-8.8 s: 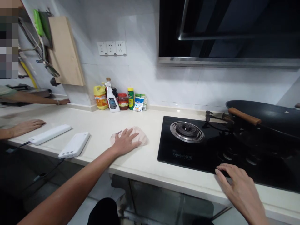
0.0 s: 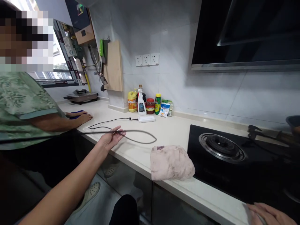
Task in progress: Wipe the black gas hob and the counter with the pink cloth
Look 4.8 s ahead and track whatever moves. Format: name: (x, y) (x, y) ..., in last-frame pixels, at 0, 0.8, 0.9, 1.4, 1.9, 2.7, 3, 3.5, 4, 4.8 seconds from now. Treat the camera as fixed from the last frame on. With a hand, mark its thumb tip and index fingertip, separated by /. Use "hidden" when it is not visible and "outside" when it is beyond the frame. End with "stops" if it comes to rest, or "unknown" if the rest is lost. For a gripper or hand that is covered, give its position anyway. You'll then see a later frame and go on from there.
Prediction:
pink cloth: (171, 162) (171, 162) (171, 162) (167, 160) (186, 165) (198, 128) (210, 129) (220, 140) (236, 159) (191, 131)
black cable: (117, 131) (140, 104) stops
left hand: (119, 129)/(120, 128) (138, 152)/(132, 161) (146, 160)/(144, 165) (161, 150)/(164, 147) (164, 159)/(167, 151) (161, 162)/(164, 151) (162, 161)/(165, 151) (162, 159)/(164, 151) (163, 159)/(165, 150) (162, 162)/(164, 152)

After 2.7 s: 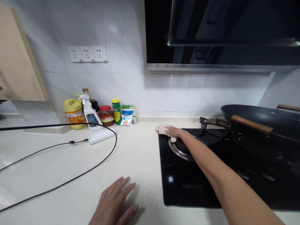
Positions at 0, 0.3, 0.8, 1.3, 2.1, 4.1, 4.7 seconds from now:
pink cloth: (166, 132) (176, 130) (187, 140) (204, 157) (161, 138) (230, 144) (209, 161)
left hand: (130, 208)/(133, 186) (132, 206)/(134, 186) (132, 202)/(133, 184) (133, 199)/(134, 182) (133, 205)/(134, 186) (133, 198)/(133, 180) (133, 194)/(133, 179)
right hand: (167, 130)/(164, 127) (175, 130)/(176, 128) unknown

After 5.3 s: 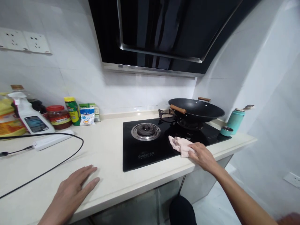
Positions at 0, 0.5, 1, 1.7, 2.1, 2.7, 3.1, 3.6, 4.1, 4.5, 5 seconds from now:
pink cloth: (182, 146) (184, 133) (186, 143) (163, 134) (156, 125) (120, 133) (127, 161) (162, 142) (119, 171) (116, 174) (141, 160)
left hand: (96, 179)/(95, 170) (96, 179)/(96, 170) (96, 179)/(96, 170) (96, 181)/(97, 171) (97, 187)/(96, 174) (94, 183)/(95, 172) (96, 181)/(96, 171) (97, 179)/(97, 170) (94, 176)/(93, 163) (91, 173)/(92, 164) (128, 162)/(125, 153)
right hand: (189, 152)/(187, 149) (188, 129)/(186, 130) (185, 140)/(186, 141) (161, 134)/(163, 133) (153, 123)/(154, 123) (117, 137)/(116, 134) (129, 167)/(123, 161) (157, 147)/(155, 143) (110, 180)/(113, 174) (123, 156)/(122, 163) (164, 148)/(162, 148)

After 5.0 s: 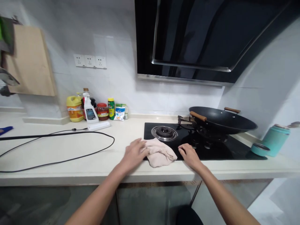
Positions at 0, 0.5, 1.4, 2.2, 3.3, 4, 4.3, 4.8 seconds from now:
pink cloth: (158, 153) (164, 153) (75, 171) (184, 173) (92, 178) (181, 170) (178, 171) (145, 170)
left hand: (148, 151)/(146, 144) (177, 161)/(171, 150) (79, 179)/(79, 163) (201, 192)/(198, 182) (90, 189)/(96, 170) (187, 177)/(188, 167) (167, 182)/(170, 169) (131, 158)/(130, 153)
right hand: (180, 149)/(178, 149) (181, 152)/(177, 151) (180, 153)/(178, 150) (195, 149)/(189, 153) (189, 154)/(187, 156) (195, 181)/(192, 172) (175, 187)/(173, 170) (134, 183)/(132, 169)

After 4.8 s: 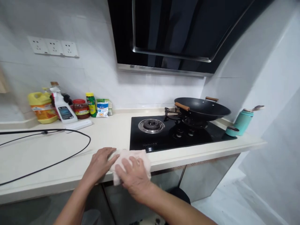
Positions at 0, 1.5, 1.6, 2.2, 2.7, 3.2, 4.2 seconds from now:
pink cloth: (132, 165) (184, 154) (165, 159) (138, 164) (179, 154) (149, 149) (115, 125)
left hand: (117, 156)/(116, 150) (119, 155)/(117, 151) (119, 155)/(118, 152) (115, 154)/(115, 151) (116, 156)/(116, 153) (116, 157)/(117, 152) (119, 163)/(118, 153)
right hand: (122, 180)/(118, 166) (188, 166)/(182, 151) (169, 171)/(163, 155) (141, 178)/(136, 162) (178, 147)/(175, 141) (146, 152)/(144, 143) (110, 124)/(113, 122)

